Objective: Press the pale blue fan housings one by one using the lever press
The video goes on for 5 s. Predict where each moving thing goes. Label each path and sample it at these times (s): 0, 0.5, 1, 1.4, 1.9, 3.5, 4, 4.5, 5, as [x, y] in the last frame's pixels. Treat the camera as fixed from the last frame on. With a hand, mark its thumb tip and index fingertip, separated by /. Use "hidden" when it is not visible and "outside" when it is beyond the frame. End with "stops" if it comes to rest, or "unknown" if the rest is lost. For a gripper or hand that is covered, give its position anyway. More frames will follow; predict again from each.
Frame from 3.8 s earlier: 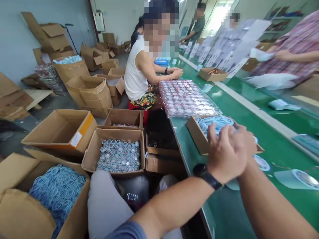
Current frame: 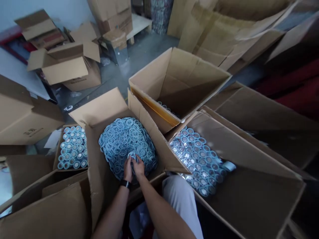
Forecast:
handful of pale blue plastic rings: [133, 157] [126, 159] hidden hidden hidden hidden hidden hidden hidden
right hand: [132, 157]/[134, 155] [125, 174]/[125, 159] unknown

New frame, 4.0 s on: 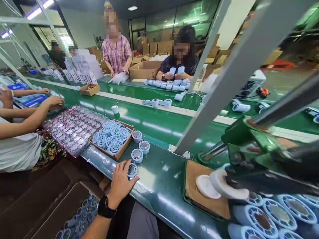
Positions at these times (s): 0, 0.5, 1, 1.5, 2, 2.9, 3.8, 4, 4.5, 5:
pale blue plastic ring cover: [132, 171] [130, 179] [130, 189] [144, 176] [140, 179] [173, 224] [222, 194] [226, 194] [215, 207] [215, 207]
pale blue fan housing: hidden outside [170, 176] [170, 176] [170, 176] [170, 194] [207, 183] [214, 187] [211, 206] [211, 206]
pale blue fan housing: [137, 156] [137, 156] [137, 156] [137, 156] [137, 156] [137, 156] [137, 156] [137, 156] [137, 156] [148, 175]
left hand: [134, 175]/[131, 161] [136, 172]/[133, 164] [139, 177]/[137, 169] [144, 182]/[145, 177] [146, 181]/[145, 169] [170, 211]/[177, 187] [209, 188]/[208, 168] [217, 189]/[219, 171] [152, 167]/[153, 153] [154, 177]/[150, 163]

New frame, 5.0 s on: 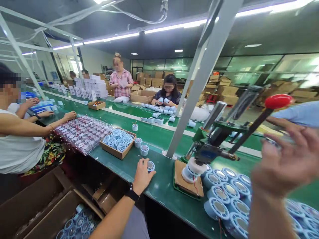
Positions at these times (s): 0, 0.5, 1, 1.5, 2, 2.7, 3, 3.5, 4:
pale blue plastic ring cover: [191, 171] [194, 173] [157, 154] [151, 148] [169, 162] [172, 156] stops
pale blue fan housing: [189, 174] [194, 176] [157, 156] [151, 149] [169, 163] [171, 158] stops
pale blue fan housing: [150, 167] [151, 165] [151, 165] [151, 165] [151, 165] [170, 177] [178, 183] [180, 188] [176, 186]
pale blue plastic ring cover: hidden hidden [138, 168] [138, 172] [137, 174] [134, 169] [161, 181] [168, 191] [166, 190]
left hand: [153, 172]/[150, 161] [124, 143]/[124, 145] [137, 171]/[142, 168] [140, 178]/[142, 167] [139, 178]/[138, 166] [137, 172]/[133, 163] [161, 186]/[161, 171] [165, 195]/[169, 180] [166, 198]/[166, 179]
right hand: [253, 141]/[291, 124] [187, 170]/[210, 172] [163, 171]/[163, 158] [152, 155]/[151, 144] [170, 163]/[166, 160] [164, 190]/[160, 180] [164, 191]/[169, 177] [164, 197]/[172, 182] [163, 194]/[170, 181]

